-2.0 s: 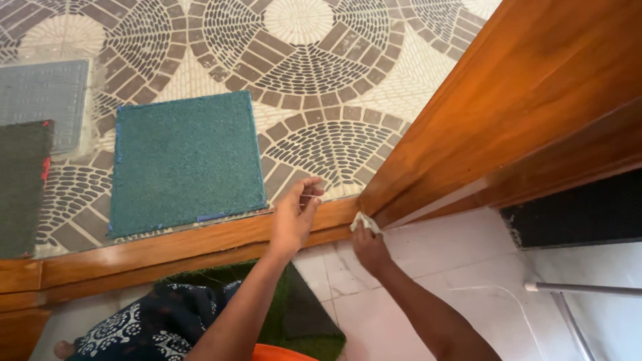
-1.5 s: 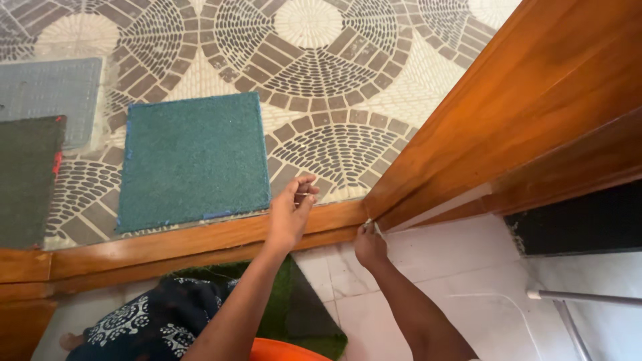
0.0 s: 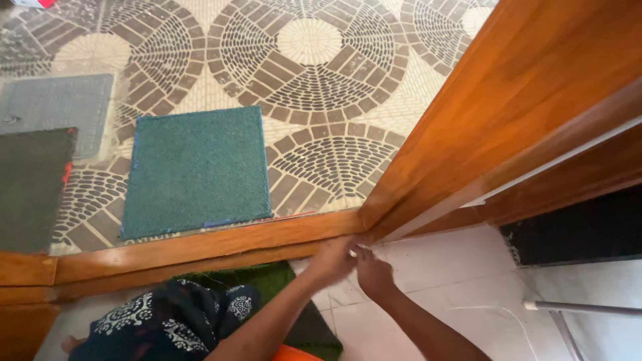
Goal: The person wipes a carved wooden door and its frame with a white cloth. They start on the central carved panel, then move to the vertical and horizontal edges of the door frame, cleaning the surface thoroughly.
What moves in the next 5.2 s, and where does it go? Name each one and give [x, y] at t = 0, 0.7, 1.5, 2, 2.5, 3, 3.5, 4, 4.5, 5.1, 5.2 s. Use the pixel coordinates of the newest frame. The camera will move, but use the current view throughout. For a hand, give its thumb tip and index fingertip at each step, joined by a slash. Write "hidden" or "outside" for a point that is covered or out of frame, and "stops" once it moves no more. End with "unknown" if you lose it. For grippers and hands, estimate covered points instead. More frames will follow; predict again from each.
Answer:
white cleaning cloth: [355, 252] [461, 187] [381, 244] [388, 230] [477, 208] [424, 200] [371, 234] [366, 239] hidden hidden hidden
left hand: [353, 260]/[361, 241] [363, 245]/[372, 225] [360, 249]/[366, 231] [365, 253]/[370, 234] [368, 256]/[371, 240] [362, 254]/[369, 236] [362, 254]/[370, 239] [360, 254]/[368, 240] [357, 254]/[367, 234] [365, 257]/[375, 238] [364, 258]/[375, 239]
right hand: [365, 271]/[361, 252] [444, 209]/[468, 189] [370, 236]/[370, 234] [391, 231]/[395, 222] [459, 212]/[482, 202] [421, 218]/[421, 203] [369, 255]/[368, 243] [364, 250]/[358, 240] [413, 248]/[414, 249] [351, 239]/[345, 237] [356, 236]/[349, 234]

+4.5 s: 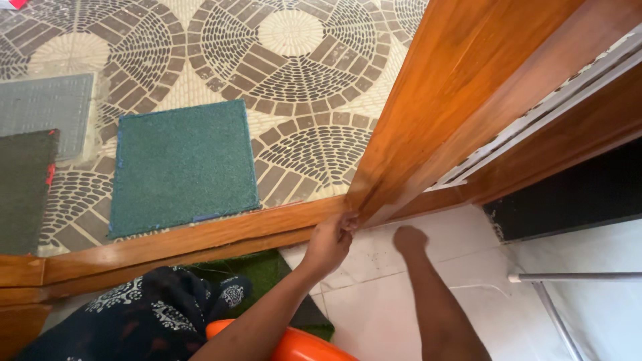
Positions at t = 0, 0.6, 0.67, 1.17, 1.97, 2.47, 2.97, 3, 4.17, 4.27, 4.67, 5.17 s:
white cleaning cloth: hidden hidden hidden [373, 231] [427, 216] [405, 213] [404, 214] [403, 216] [396, 214] [390, 218] [344, 241] [22, 242]
left hand: [345, 234]/[354, 213] [352, 236]/[362, 218] [352, 238]/[362, 218] [352, 240]/[359, 222] [348, 241]/[357, 224] [346, 243]/[353, 226] [342, 243]/[350, 229] [342, 243]/[350, 229] [340, 248]/[349, 233] [341, 245]/[349, 229] [343, 229]/[334, 189] outside
right hand: [403, 231]/[404, 232] [341, 224]/[335, 222] [347, 220]/[339, 219] [358, 231]/[359, 226] [423, 218]/[428, 210] [398, 218]/[392, 210] [399, 220]/[392, 208] [395, 221]/[389, 208] [389, 225]/[389, 211] [383, 237]/[381, 225] [348, 229]/[331, 211] [70, 234]/[29, 210]

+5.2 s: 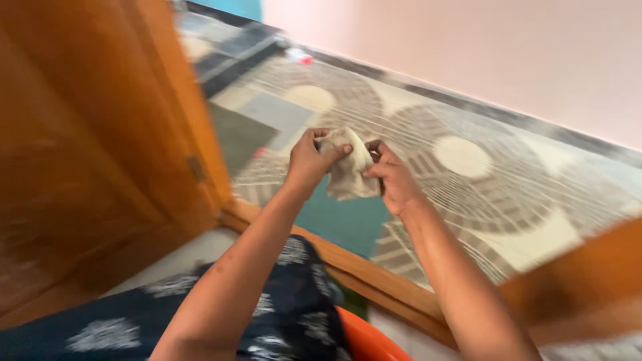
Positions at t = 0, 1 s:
white cleaning cloth: [348, 163] [114, 224]
left hand: [348, 151]/[328, 135] [105, 217]/[105, 211]
right hand: [367, 170]/[362, 154] [128, 209]/[130, 210]

